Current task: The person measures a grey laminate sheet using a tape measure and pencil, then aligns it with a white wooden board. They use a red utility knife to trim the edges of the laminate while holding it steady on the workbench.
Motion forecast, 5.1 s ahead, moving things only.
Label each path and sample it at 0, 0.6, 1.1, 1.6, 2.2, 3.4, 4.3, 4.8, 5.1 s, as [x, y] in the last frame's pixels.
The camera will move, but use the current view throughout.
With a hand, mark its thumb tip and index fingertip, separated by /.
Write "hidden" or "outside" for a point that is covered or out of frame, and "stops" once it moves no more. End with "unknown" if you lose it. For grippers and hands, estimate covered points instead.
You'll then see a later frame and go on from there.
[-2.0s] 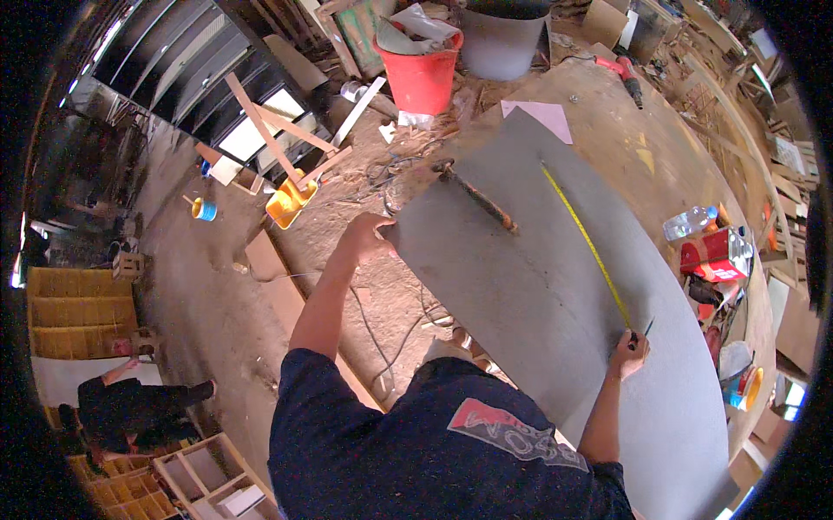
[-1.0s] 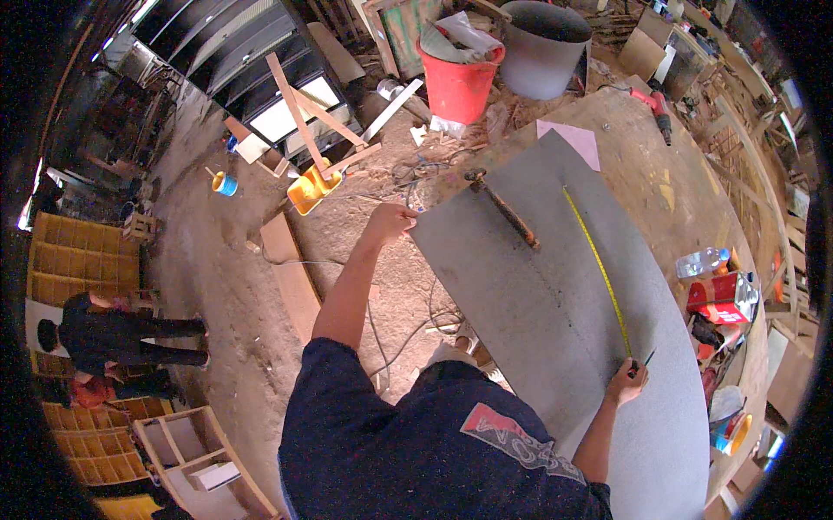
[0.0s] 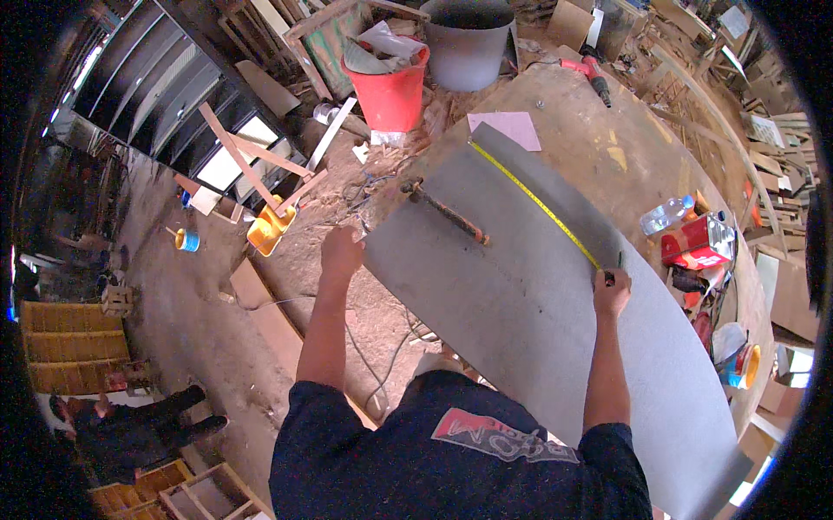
tape measure with yellow blade: [608, 278] [608, 291] [602, 278] [614, 281] [660, 334] [677, 357] [672, 341] [671, 341] [693, 381]
dark pencil: [620, 261] [620, 274] [614, 261] [624, 263] hidden [689, 356] [690, 343] [689, 340] [710, 381]
left hand: [364, 238]/[358, 230] [451, 152]/[453, 145] [459, 151]/[459, 144] [462, 155]/[465, 141] [460, 154]/[467, 139] [442, 148]/[451, 135] [668, 326]/[683, 304] [659, 323]/[670, 291] [658, 323]/[671, 291]
right hand: [603, 272]/[608, 273] [604, 284]/[608, 287] [599, 272]/[603, 276] [609, 275]/[613, 277] [654, 329]/[659, 333] [675, 352]/[680, 360] [678, 342]/[679, 341] [672, 341]/[676, 341] [693, 376]/[695, 380]

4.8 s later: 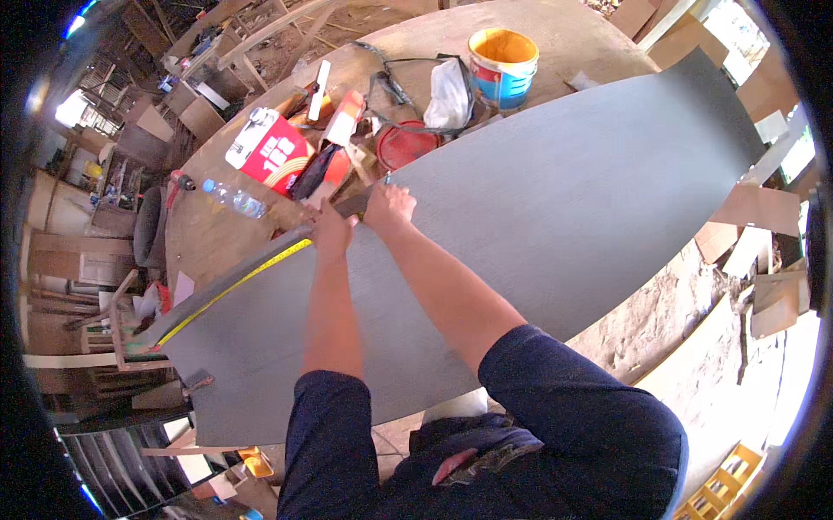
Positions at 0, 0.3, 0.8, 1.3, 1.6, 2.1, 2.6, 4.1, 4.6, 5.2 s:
tape measure with yellow blade: [374, 211] [468, 169] [602, 114] [584, 115] [579, 115] [576, 118] [624, 108] [687, 91] [683, 87] [705, 80]
dark pencil: [388, 178] [485, 134] [610, 92] [596, 90] [592, 91] [584, 97] [624, 85] hidden hidden [702, 62]
left hand: [354, 220]/[321, 199] [353, 222]/[317, 200] [336, 236]/[307, 207] [484, 154]/[473, 140] [573, 115]/[556, 95] [575, 117]/[564, 99] [554, 129]/[531, 116] [559, 126]/[536, 92] [683, 85]/[679, 80] [684, 85]/[681, 84]
right hand: [371, 212]/[382, 200] [455, 170]/[473, 161] [596, 113]/[608, 110] [584, 114]/[590, 101] [583, 114]/[587, 101] [580, 115]/[583, 105] [624, 104]/[625, 97] [688, 90]/[693, 92] [686, 86]/[689, 88] [703, 74]/[699, 66]

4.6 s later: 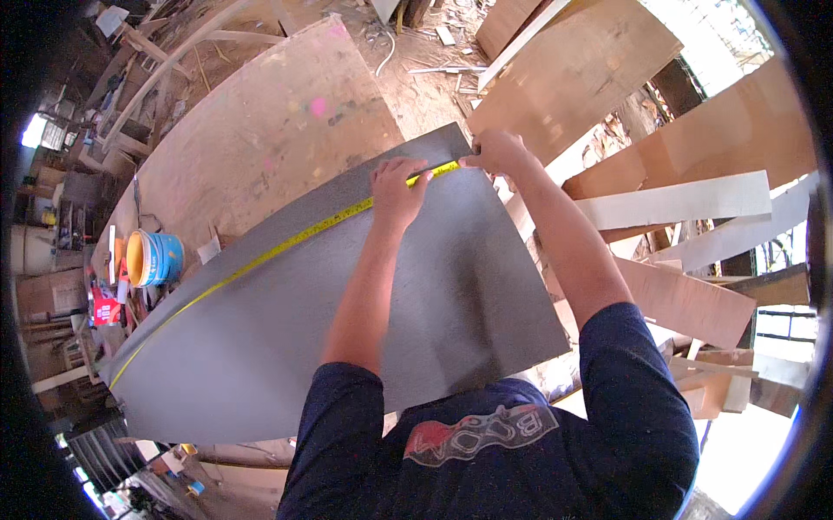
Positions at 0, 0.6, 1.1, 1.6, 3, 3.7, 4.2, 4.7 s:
tape measure with yellow blade: [478, 156] [501, 155] [503, 151] [503, 151] [490, 164] [484, 150] [501, 136] [463, 391]
dark pencil: hidden [488, 113] [477, 166] [474, 167] [498, 138] [478, 115] hidden hidden
left hand: [427, 176]/[421, 165] [434, 174]/[425, 174] [435, 174]/[425, 175] [435, 174]/[425, 174] [431, 174]/[424, 175] [395, 190]/[383, 195] [260, 311]/[245, 312] [237, 385]/[231, 380]
right hand: [462, 165]/[483, 161] [471, 152]/[474, 127] [461, 169]/[453, 168] [457, 172]/[453, 171] [476, 142]/[479, 136] [475, 161]/[478, 143] [477, 142]/[480, 132] [441, 392]/[452, 380]

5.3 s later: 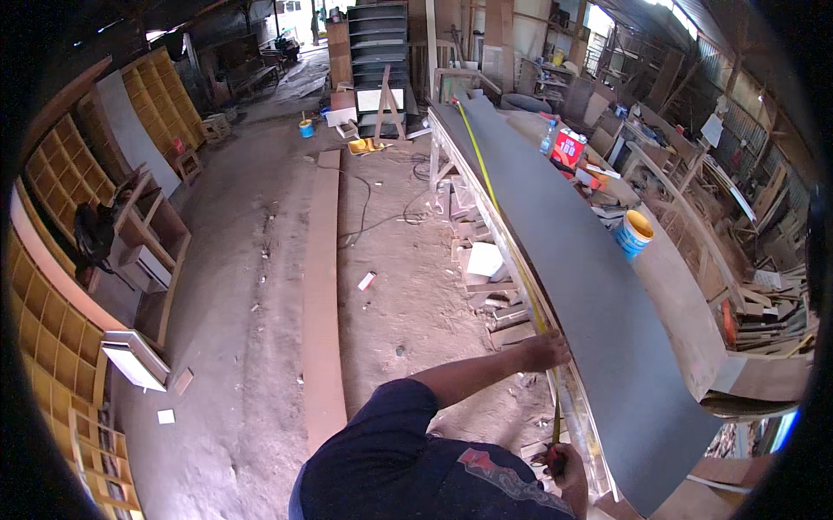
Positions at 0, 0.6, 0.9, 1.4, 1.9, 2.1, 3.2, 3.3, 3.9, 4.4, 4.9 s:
tape measure with yellow blade: [556, 460] [521, 442] [507, 416] [482, 383] [448, 305] [428, 250] [430, 124] [434, 116] [476, 119] [487, 132] [487, 132]
dark pencil: hidden hidden hidden [484, 364] hidden hidden hidden hidden [484, 124] [500, 141] [506, 141]
left hand: [560, 361]/[560, 359] [496, 419]/[495, 413] [470, 408]/[468, 404] [450, 390]/[443, 390] [449, 316]/[441, 298] [447, 258]/[425, 235] [435, 141]/[416, 142] [434, 118]/[417, 117] [462, 128]/[462, 118] [468, 133]/[473, 129] [485, 130]/[491, 127]
right hand: [562, 445]/[553, 448] [514, 434]/[513, 439] [494, 420]/[501, 421] [473, 395]/[479, 382] [447, 301]/[442, 308] [422, 247]/[421, 255] [434, 120]/[435, 125] [437, 113]/[438, 119] [481, 118]/[483, 125] [489, 133]/[493, 141] [495, 139]/[501, 149]

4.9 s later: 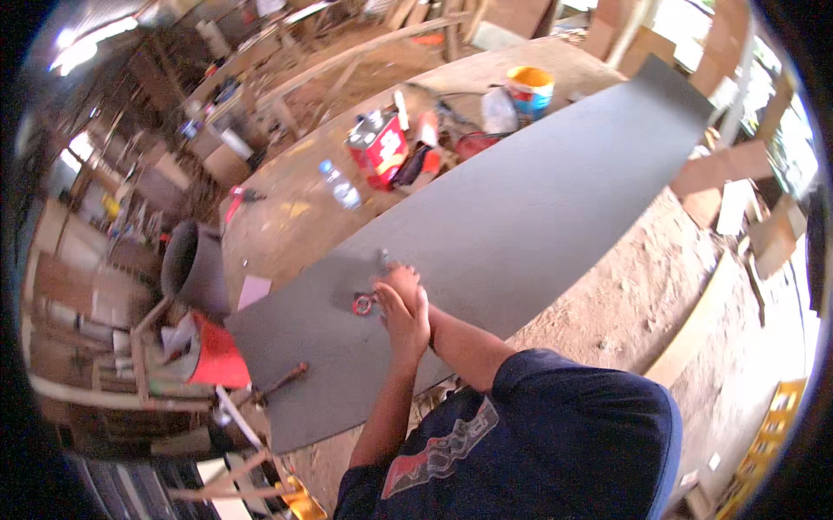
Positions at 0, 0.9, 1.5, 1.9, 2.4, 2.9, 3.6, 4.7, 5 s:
left hand: [424, 295]/[382, 287] [625, 380]/[607, 317] [693, 394]/[684, 344] [675, 442]/[678, 389] [699, 373]/[687, 325] [697, 409]/[696, 359] [710, 362]/[709, 319] [751, 215]/[747, 201] [754, 221]/[758, 213]
right hand: [375, 281]/[389, 271] [600, 267]/[596, 268] [674, 300]/[665, 300] [676, 315]/[668, 318] [665, 305]/[656, 307] [688, 310]/[682, 311] [710, 283]/[707, 288] [753, 216]/[751, 216] [754, 220]/[756, 215]

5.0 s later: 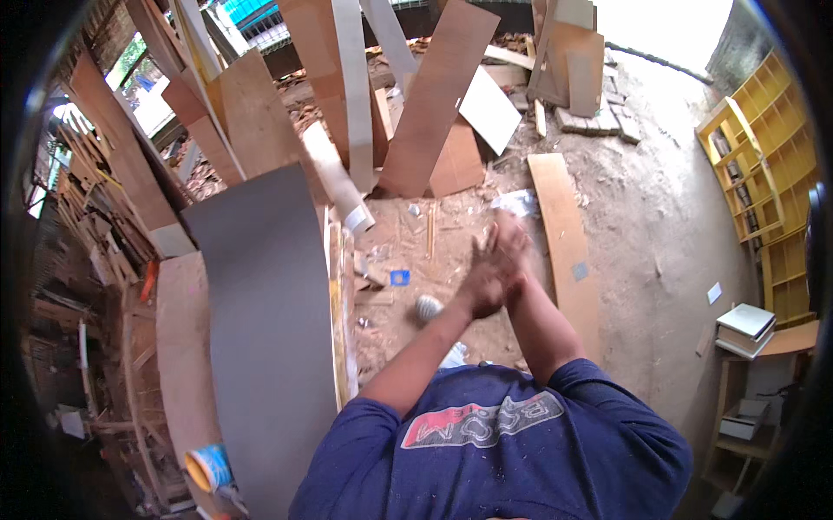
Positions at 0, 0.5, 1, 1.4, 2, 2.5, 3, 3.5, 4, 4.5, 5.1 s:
long brown plywood board: [436, 101] [436, 101] [436, 101] [436, 101] [326, 96] [339, 70] [351, 61] stops
white wooden board: [491, 110] [491, 110] [491, 110] [491, 110] [491, 110] [491, 110] [482, 106] [508, 121] [457, 132] [360, 135] [325, 145]
left hand: [525, 277]/[523, 235] [489, 160]/[495, 134] [406, 174]/[396, 171] [418, 154]/[412, 160] [400, 32]/[368, 22] [414, 116]/[401, 117] [443, 195]/[432, 215] [445, 188]/[438, 206] [442, 137]/[444, 149] [376, 137]/[365, 142] [342, 161]/[333, 169]
right hand: [523, 261]/[521, 229] [488, 119]/[488, 118] [475, 87]/[481, 89] [472, 66]/[481, 68] [396, 62]/[393, 62] [384, 66]/[379, 64] [466, 98]/[457, 97] [499, 119]/[503, 121] [470, 89]/[461, 92] [433, 107]/[401, 102] [359, 85]/[368, 94]

